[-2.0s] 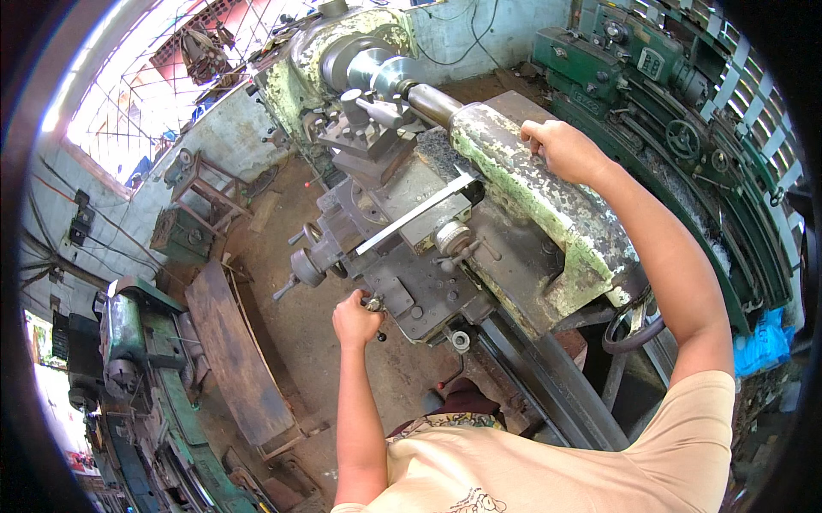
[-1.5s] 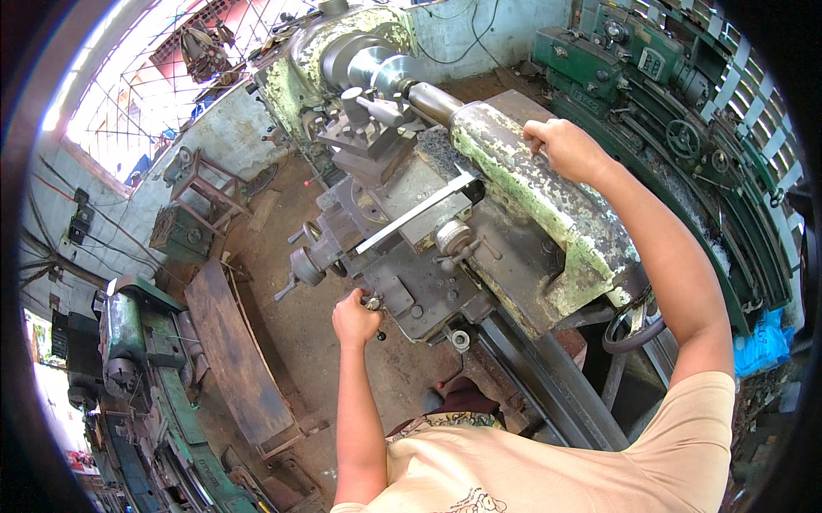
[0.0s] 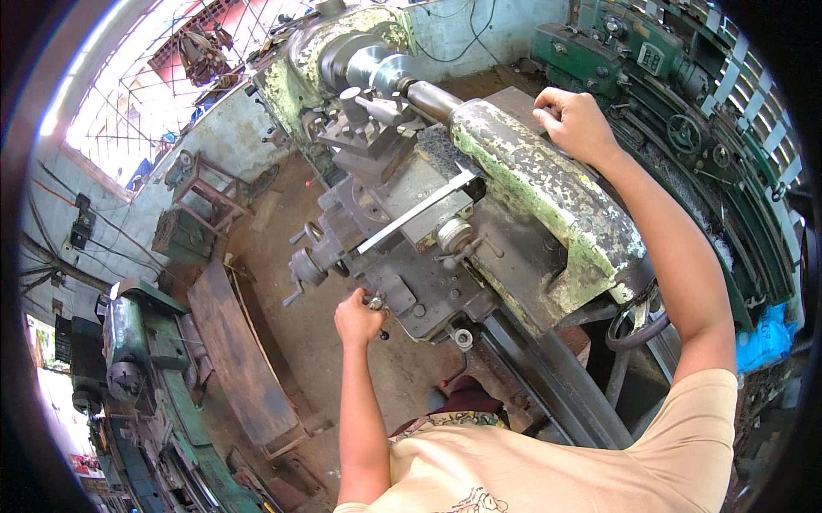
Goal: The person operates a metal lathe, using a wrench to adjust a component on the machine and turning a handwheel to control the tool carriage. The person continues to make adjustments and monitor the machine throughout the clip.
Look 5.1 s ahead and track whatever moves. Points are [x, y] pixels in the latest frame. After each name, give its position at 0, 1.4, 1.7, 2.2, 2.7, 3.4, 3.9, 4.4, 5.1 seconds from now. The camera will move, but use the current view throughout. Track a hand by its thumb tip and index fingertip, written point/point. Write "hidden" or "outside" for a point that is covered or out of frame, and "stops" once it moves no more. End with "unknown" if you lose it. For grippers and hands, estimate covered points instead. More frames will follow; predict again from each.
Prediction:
right hand: [538, 112]/[540, 107] [546, 145]/[533, 139] stops

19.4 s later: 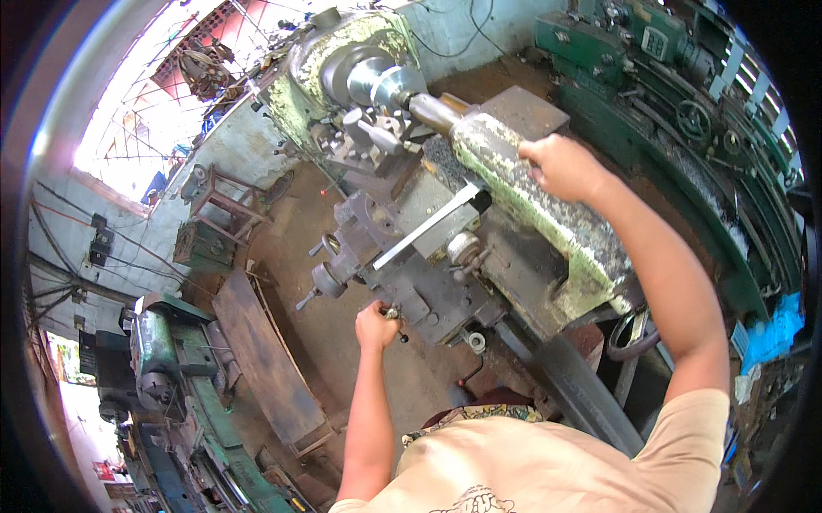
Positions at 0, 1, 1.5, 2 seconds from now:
right hand: [538, 171]/[524, 159] [545, 188]/[532, 156] stops

